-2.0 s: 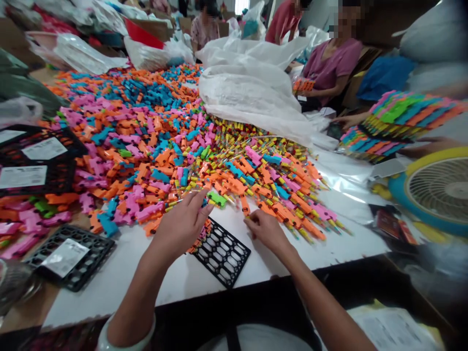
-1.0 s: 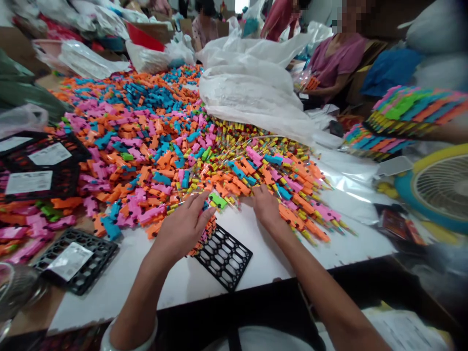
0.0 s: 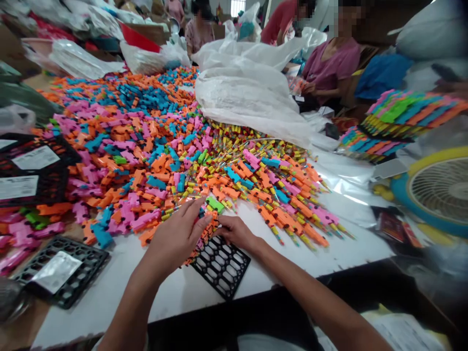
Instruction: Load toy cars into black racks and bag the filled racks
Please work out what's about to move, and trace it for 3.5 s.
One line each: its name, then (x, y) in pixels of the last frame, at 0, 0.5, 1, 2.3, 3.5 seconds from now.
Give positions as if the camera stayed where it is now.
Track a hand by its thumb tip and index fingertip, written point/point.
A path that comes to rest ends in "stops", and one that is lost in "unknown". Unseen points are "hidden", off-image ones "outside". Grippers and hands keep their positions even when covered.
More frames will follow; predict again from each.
blue toy car: (247, 183) (247, 183) (244, 186) (198, 258) (198, 258)
orange toy car: hidden hidden hidden (280, 200) (207, 247)
left hand: (210, 216)/(206, 198) (209, 215)/(205, 198) (216, 221)/(209, 197) (215, 214)/(208, 191) (179, 240)/(178, 217)
right hand: (212, 232)/(211, 230) (211, 237)/(214, 233) (241, 194)/(243, 195) (278, 201)/(274, 201) (212, 256)/(206, 256)

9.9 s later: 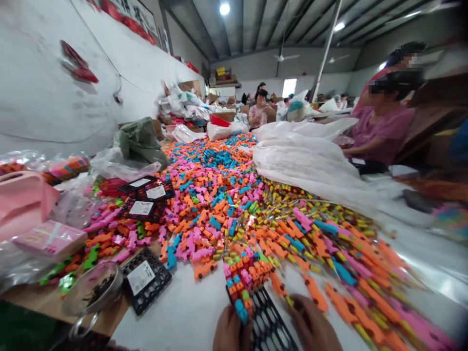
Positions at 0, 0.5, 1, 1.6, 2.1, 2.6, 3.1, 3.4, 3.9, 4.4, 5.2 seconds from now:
black plastic rack with toy cars: hidden (266, 327) (263, 334) (264, 326) (264, 334) (262, 338) (264, 328) (263, 330) (263, 328) (265, 330) (263, 333)
orange toy car: (278, 286) (302, 290) (269, 298) hidden hidden hidden hidden hidden hidden hidden hidden
orange toy car: hidden hidden hidden (293, 262) (273, 293) (264, 294) hidden hidden hidden hidden hidden
pink toy car: (302, 219) (302, 219) (302, 219) (302, 219) (302, 219) (302, 219) (302, 219) (302, 219) (308, 216) (308, 265) (271, 287)
right hand: (293, 308)/(290, 300) (293, 304)/(298, 306) (261, 313)/(259, 314) (292, 269)/(293, 267) (266, 308)/(263, 307) (267, 306)/(261, 304) (307, 255)/(306, 251) (308, 258)/(308, 257) (312, 224)/(315, 227) (293, 281)/(294, 275) (271, 305)/(265, 301)

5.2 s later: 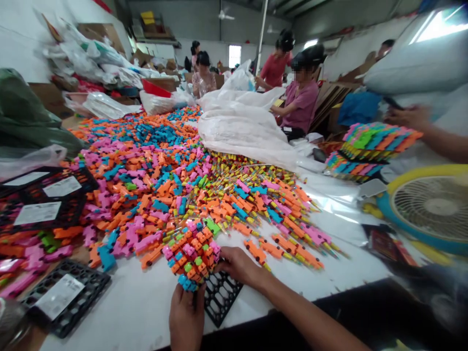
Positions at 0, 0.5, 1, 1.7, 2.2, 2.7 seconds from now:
black plastic rack with toy cars: (215, 289) (217, 286) (218, 287) (215, 283) (215, 279) (212, 282)
blue toy car: (186, 284) (189, 281) (189, 281) (188, 274) (193, 270) (191, 269)
pink toy car: hidden (266, 215) (221, 246) hidden hidden hidden
blue toy car: hidden (241, 211) (241, 211) (240, 213) (225, 278) (201, 286)
right hand: (218, 265)/(213, 264) (255, 220)/(259, 219) (220, 259)/(220, 257) (252, 220)/(252, 221) (210, 294)/(214, 295) (214, 292)/(216, 286)

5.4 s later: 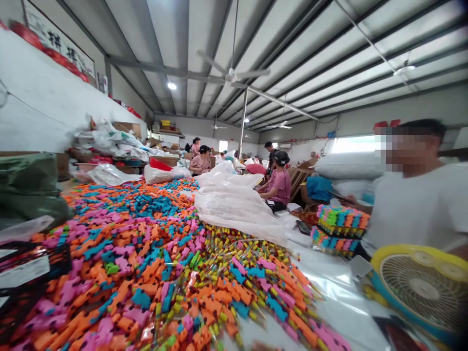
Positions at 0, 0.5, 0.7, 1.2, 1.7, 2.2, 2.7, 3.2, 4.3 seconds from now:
orange toy car: hidden hidden hidden outside outside outside outside (265, 336) hidden
orange toy car: hidden (260, 348) (260, 348) (260, 348) (259, 347) outside outside hidden hidden

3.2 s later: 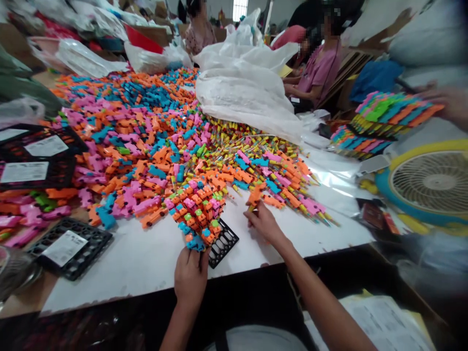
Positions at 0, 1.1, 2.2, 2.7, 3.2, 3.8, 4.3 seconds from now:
orange toy car: hidden hidden (228, 184) (236, 204) (230, 214) hidden hidden
blue toy car: (241, 184) (241, 184) (241, 184) (241, 184) (241, 184) (245, 183) (227, 237)
left hand: (208, 251)/(203, 252) (208, 251)/(204, 250) (207, 251)/(204, 249) (207, 251)/(203, 247) (208, 250)/(204, 245) (208, 244)/(205, 239) (208, 245)/(206, 242)
right hand: (246, 213)/(248, 208) (260, 217)/(259, 215) (228, 196)/(228, 189) (233, 220)/(232, 220) (236, 216)/(231, 213) (249, 196)/(250, 194) (218, 252)/(221, 252)

